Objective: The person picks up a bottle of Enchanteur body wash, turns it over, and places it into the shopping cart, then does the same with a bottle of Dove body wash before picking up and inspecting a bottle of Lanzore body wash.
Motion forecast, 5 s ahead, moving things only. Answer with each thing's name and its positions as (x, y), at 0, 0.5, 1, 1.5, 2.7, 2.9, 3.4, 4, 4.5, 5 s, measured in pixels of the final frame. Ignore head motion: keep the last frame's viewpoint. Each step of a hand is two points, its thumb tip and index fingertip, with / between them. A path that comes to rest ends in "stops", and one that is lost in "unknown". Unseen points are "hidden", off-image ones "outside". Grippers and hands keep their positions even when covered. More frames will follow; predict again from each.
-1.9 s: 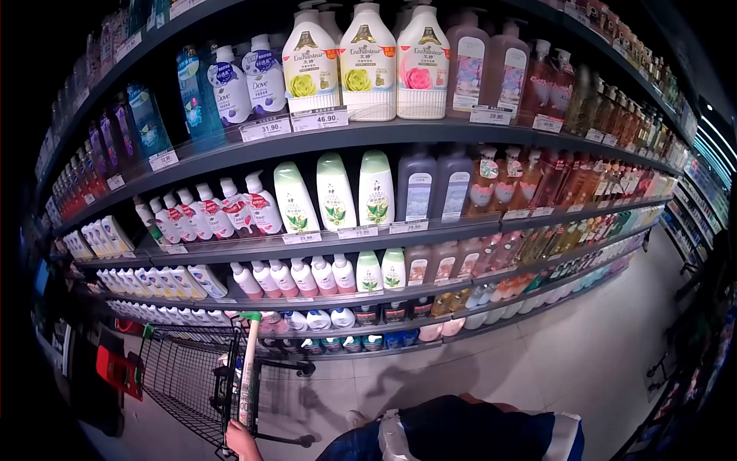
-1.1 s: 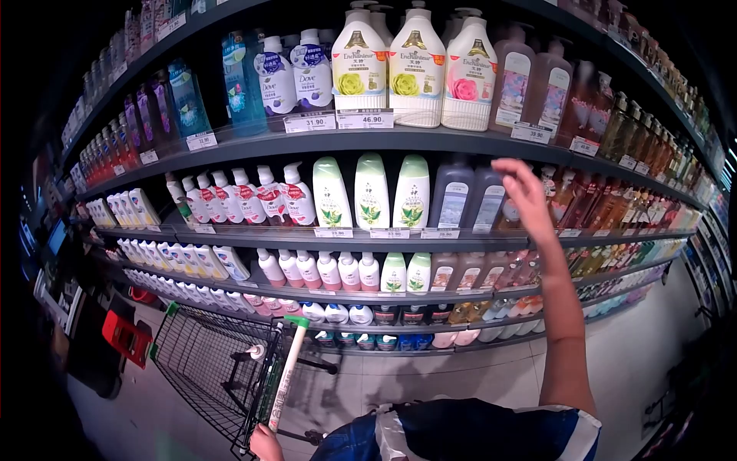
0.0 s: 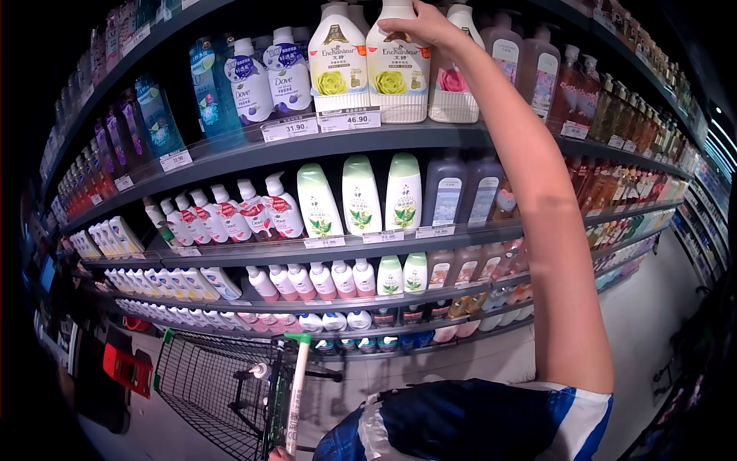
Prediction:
left hand: (280, 446)/(280, 451) (281, 447)/(282, 451) (282, 447)/(280, 451) (281, 447)/(280, 449) (280, 450)/(280, 449) (279, 451)/(278, 448) (276, 445)/(276, 446) (277, 448)/(275, 446) (270, 439)/(273, 448) (281, 389)/(294, 384)
right hand: (379, 26)/(386, 18) (379, 31)/(384, 9) (414, 20)/(414, 13) (401, 17)/(403, 15) (382, 23)/(389, 26) (380, 23)/(387, 26) (382, 23)/(386, 28) (459, 8)/(472, 5) (463, 22)/(468, 18) (493, 2)/outside

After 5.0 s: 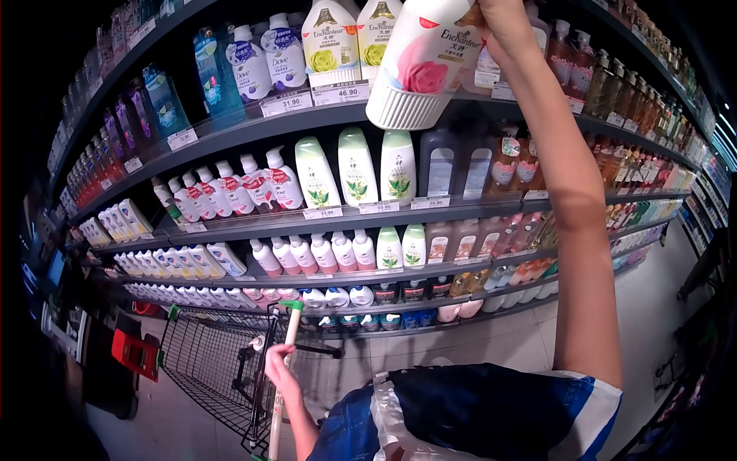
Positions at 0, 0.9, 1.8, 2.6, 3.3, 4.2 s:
white Enchanteur body wash bottle with pink rose: (428, 55) (364, 256) (366, 269) (361, 275) (363, 274) (369, 277)
left hand: (273, 352)/(287, 348) (331, 327)/(382, 291) (322, 327)/(382, 299) (320, 332)/(379, 304) (321, 328)/(379, 304) (357, 322)/(393, 315)
right hand: outside (368, 190)/(342, 194) (377, 205)/(350, 208) (369, 211)/(345, 219) (371, 211)/(346, 218) (386, 213)/(352, 215)

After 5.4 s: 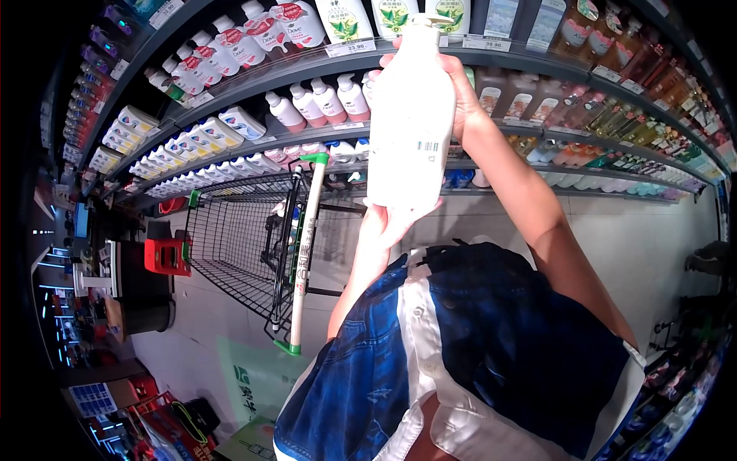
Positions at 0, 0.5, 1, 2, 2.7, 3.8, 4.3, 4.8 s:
white Enchanteur body wash bottle with pink rose: (411, 123) (425, 129) (443, 134) (482, 139) (508, 146) (528, 159) (531, 157) (540, 158)
left hand: (377, 212)/(403, 170) (386, 209)/(422, 171) (403, 208)/(438, 167) (437, 217)/(471, 175) (459, 219)/(488, 179) unknown
right hand: (438, 54)/(390, 42) (453, 60)/(406, 47) (470, 66)/(427, 53) (519, 75)/(465, 59) (546, 86)/(495, 68) (563, 103)/(515, 83) (572, 104)/(525, 85) (583, 109)/(536, 86)

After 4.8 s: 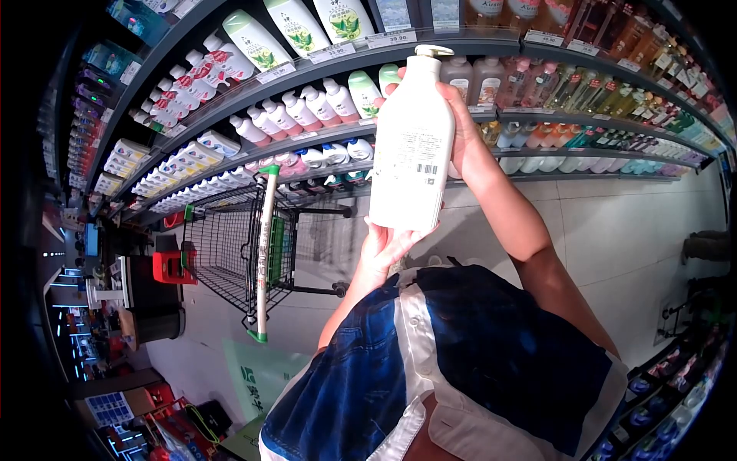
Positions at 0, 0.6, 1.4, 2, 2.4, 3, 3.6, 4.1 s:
white Enchanteur body wash bottle with pink rose: (413, 146) (409, 151) (303, 162) (269, 170) (275, 164) (290, 149) (297, 146) (296, 149)
right hand: (441, 82)/(397, 73) (436, 86)/(394, 79) (311, 99)/(288, 97) (268, 113)/(254, 110) (270, 107)/(257, 107) (287, 90)/(272, 92) (296, 85)/(277, 89) (295, 91)/(276, 91)

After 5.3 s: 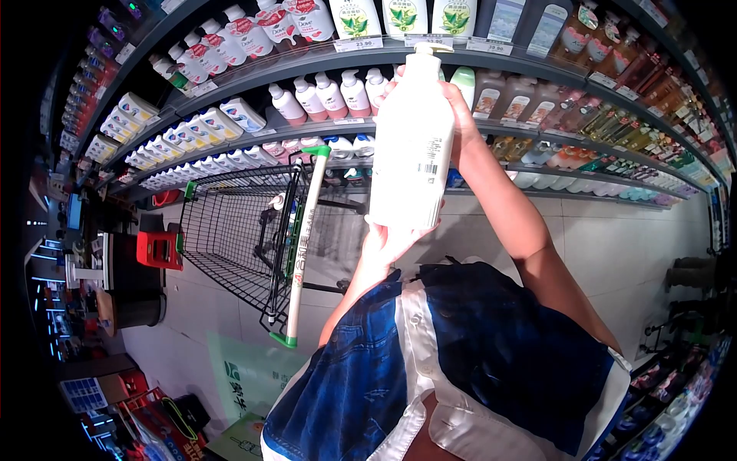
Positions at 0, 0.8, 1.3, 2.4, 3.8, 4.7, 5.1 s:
white Enchanteur body wash bottle with pink rose: (412, 143) (412, 150) (399, 153) (340, 164) (245, 203) (254, 153) (250, 148)
right hand: (439, 80)/(397, 73) (437, 85)/(396, 79) (418, 85)/(381, 82) (331, 94)/(296, 105) (223, 149)/(208, 161) (237, 103)/(221, 117) (235, 100)/(219, 115)

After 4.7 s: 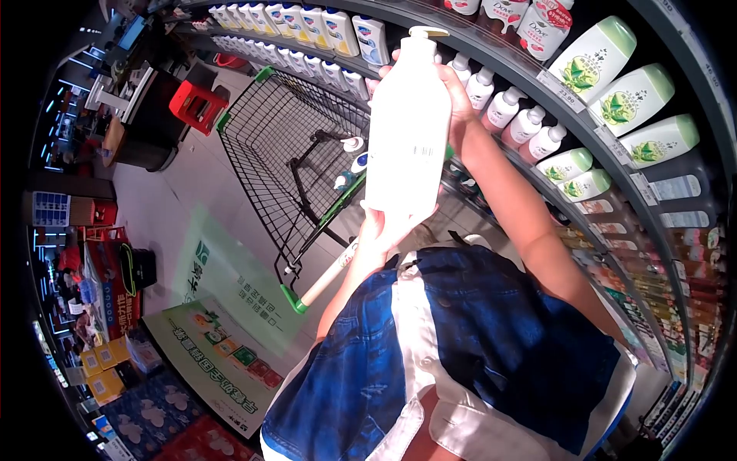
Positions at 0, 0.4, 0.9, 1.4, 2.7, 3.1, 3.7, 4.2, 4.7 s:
white Enchanteur body wash bottle with pink rose: (409, 133) (408, 124) (401, 127) (399, 135) (381, 154) (371, 149) (368, 145) (332, 140) (312, 128)
right hand: (430, 61)/(390, 55) (430, 56)/(390, 51) (422, 58)/(380, 55) (423, 65)/(382, 61) (401, 80)/(361, 73) (400, 56)/(344, 65) (403, 58)/(351, 60) (333, 78)/(334, 76) (298, 85)/(306, 86)

